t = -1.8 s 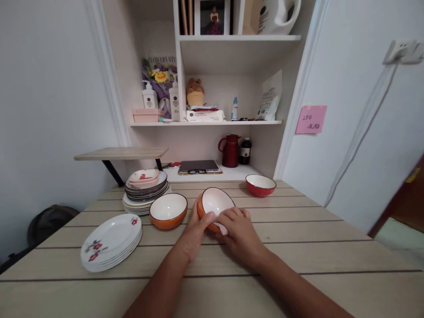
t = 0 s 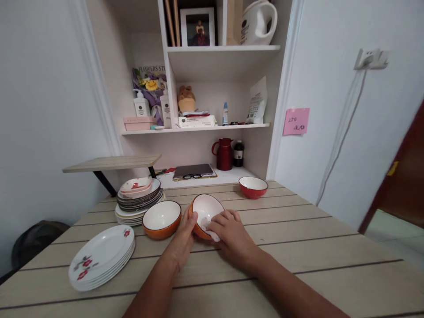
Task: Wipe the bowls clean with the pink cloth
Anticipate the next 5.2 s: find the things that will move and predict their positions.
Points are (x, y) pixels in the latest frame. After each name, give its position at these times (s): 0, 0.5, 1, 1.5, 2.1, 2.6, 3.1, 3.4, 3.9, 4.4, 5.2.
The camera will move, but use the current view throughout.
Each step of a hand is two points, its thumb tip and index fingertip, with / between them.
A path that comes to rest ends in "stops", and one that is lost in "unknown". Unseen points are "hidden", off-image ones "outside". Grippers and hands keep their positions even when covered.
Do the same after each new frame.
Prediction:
left hand: (197, 211)/(198, 200) (210, 218)/(202, 200) (208, 219)/(203, 201) (201, 214)/(199, 200) (208, 220)/(202, 201) (199, 213)/(200, 200) (209, 219)/(200, 201) (208, 221)/(202, 201) (202, 214)/(200, 201) (209, 222)/(200, 202) (210, 224)/(204, 203)
right hand: (215, 238)/(207, 233) (212, 236)/(207, 231) (223, 231)/(212, 227) (211, 240)/(207, 231) (220, 233)/(209, 229) (213, 237)/(208, 233) (213, 238)/(206, 232) (220, 233)/(208, 226) (209, 237)/(209, 231) (210, 234)/(208, 230) (217, 234)/(212, 228)

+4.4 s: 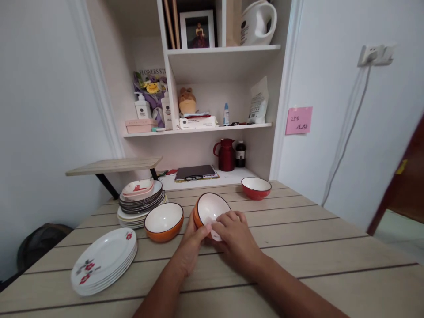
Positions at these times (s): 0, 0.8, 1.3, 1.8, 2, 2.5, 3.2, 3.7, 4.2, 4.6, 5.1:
left hand: (211, 225)/(202, 204) (213, 227)/(206, 206) (212, 226)/(208, 208) (204, 216)/(200, 203) (214, 222)/(203, 204) (207, 224)/(202, 205) (213, 222)/(202, 202) (214, 224)/(202, 204) (213, 227)/(204, 204) (210, 223)/(207, 208) (210, 223)/(207, 207)
right hand: (213, 238)/(211, 233) (220, 237)/(214, 231) (217, 242)/(212, 234) (209, 245)/(210, 236) (210, 243)/(208, 236) (218, 234)/(210, 234) (216, 236)/(213, 233) (213, 240)/(211, 233) (225, 239)/(213, 230) (226, 239)/(214, 232) (226, 244)/(213, 236)

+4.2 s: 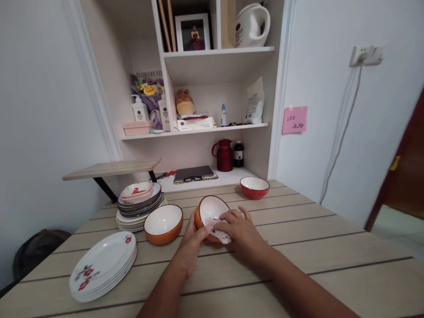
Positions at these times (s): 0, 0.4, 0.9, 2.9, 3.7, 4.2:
pale pink cloth: (219, 232) (217, 231) (219, 235) (216, 235) (210, 230) (210, 233)
left hand: (212, 227)/(203, 205) (209, 223)/(206, 208) (210, 224)/(206, 208) (209, 222)/(197, 206) (205, 225)/(200, 205) (204, 218)/(198, 202)
right hand: (225, 240)/(213, 231) (226, 239)/(214, 233) (226, 244)/(213, 237) (214, 246)/(209, 235) (219, 232)/(213, 234) (215, 242)/(209, 234)

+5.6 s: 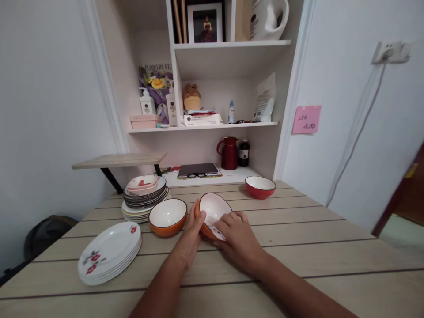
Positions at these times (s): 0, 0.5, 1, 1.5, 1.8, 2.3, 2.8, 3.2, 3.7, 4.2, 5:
right hand: (215, 241)/(215, 234) (218, 235)/(213, 230) (229, 235)/(215, 230) (232, 241)/(213, 231) (232, 241)/(213, 231) (230, 240)/(213, 232) (224, 243)/(210, 235) (213, 237)/(208, 228) (215, 241)/(206, 229) (225, 237)/(209, 231) (221, 240)/(206, 230)

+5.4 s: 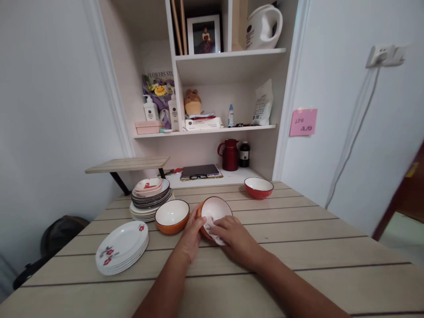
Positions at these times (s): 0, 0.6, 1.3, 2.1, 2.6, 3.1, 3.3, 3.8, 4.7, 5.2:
left hand: (207, 217)/(204, 202) (207, 214)/(204, 202) (207, 215)/(206, 204) (210, 217)/(205, 203) (206, 214)/(208, 210) (211, 219)/(203, 203) (209, 217)/(206, 205) (202, 210)/(207, 205) (207, 217)/(203, 202) (210, 220)/(207, 203)
right hand: (221, 239)/(208, 236) (219, 237)/(212, 234) (225, 231)/(215, 230) (217, 238)/(212, 233) (225, 230)/(215, 231) (222, 236)/(215, 235) (218, 240)/(212, 236) (226, 237)/(215, 234) (219, 238)/(215, 232) (226, 229)/(217, 230)

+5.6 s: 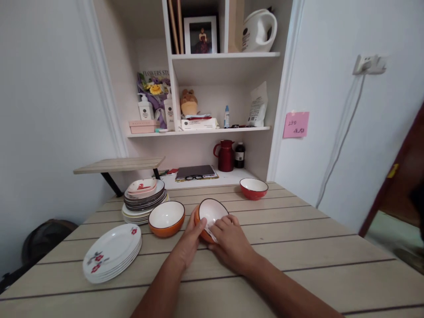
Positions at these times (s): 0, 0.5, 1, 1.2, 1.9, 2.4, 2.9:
right hand: (210, 245)/(209, 237) (210, 240)/(204, 238) (220, 237)/(210, 237) (221, 242)/(210, 238) stops

